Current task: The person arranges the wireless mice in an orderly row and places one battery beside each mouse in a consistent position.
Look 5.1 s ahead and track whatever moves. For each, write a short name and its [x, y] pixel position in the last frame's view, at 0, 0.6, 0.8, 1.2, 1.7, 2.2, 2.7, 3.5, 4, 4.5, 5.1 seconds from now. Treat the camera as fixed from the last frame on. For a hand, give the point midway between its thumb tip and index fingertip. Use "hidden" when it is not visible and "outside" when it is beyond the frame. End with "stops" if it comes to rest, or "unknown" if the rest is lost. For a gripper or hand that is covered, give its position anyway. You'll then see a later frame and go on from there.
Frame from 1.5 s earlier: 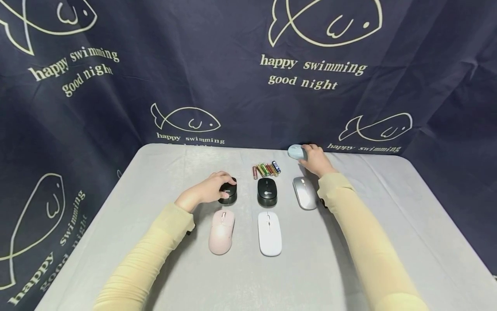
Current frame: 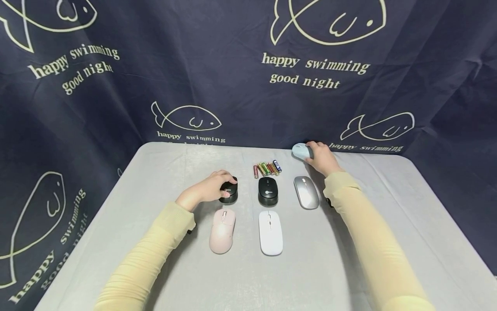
light blue wireless mouse: [301, 151] [304, 147] [304, 146] [306, 142] [310, 141] [314, 146] [317, 155] [319, 181] [317, 196] [316, 211] [314, 220]
right hand: [312, 151] [314, 149] [314, 147] [316, 144] [320, 142] [322, 147] [324, 156] [326, 182] [324, 196] [323, 209] [322, 219]

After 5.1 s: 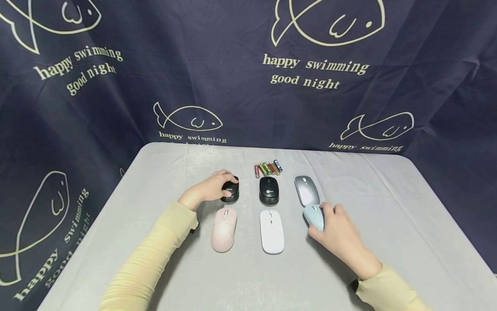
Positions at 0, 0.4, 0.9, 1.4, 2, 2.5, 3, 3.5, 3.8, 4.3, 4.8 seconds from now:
light blue wireless mouse: [315, 219] [313, 223] [313, 227] [313, 232] [315, 233] stops
right hand: [323, 217] [321, 221] [319, 226] [317, 228] [315, 225] [312, 237] [313, 236] [314, 236] [313, 234] [310, 219] [297, 197]

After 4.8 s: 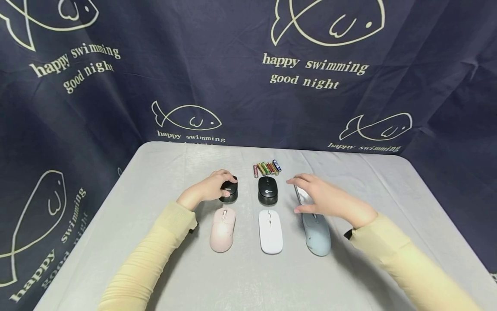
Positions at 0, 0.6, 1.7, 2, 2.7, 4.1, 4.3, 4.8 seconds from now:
right hand: [296, 197] [276, 177] [261, 166] [260, 166] [260, 170] [256, 172] [256, 172] [253, 176]

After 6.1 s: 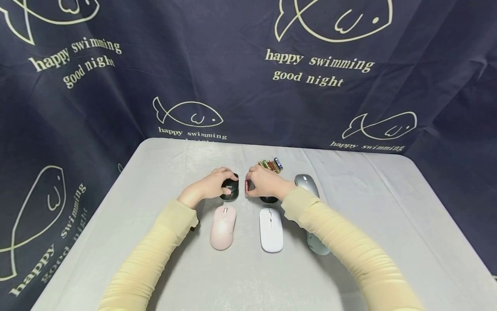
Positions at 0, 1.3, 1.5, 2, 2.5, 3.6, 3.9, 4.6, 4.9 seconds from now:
right hand: [251, 190] [252, 191] [253, 187] [259, 177] [265, 169] stops

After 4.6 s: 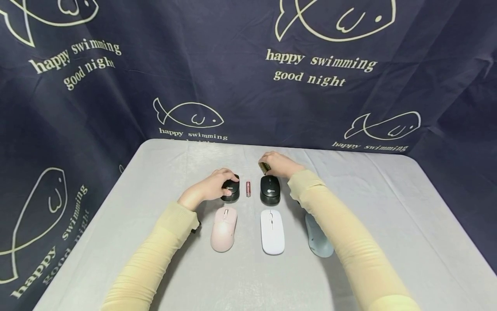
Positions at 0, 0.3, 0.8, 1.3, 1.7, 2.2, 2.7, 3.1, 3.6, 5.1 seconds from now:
gold battery: [263, 168] [265, 166] [270, 163] [278, 165] [282, 172] [287, 178] [287, 186] stops
right hand: [268, 169] [268, 167] [274, 165] [283, 169] [287, 173] [292, 180] [292, 188] [291, 192] [293, 193] [289, 190]

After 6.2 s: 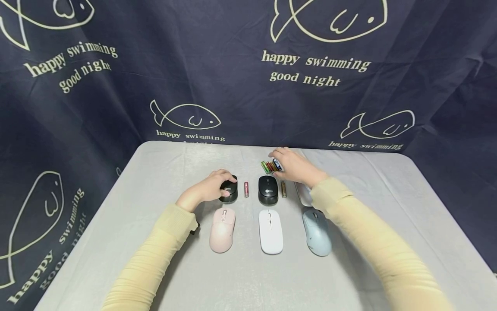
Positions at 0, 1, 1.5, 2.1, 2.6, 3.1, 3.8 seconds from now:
green battery: [265, 167] [265, 167] [265, 167] [264, 167] [265, 167] [269, 162] [279, 159]

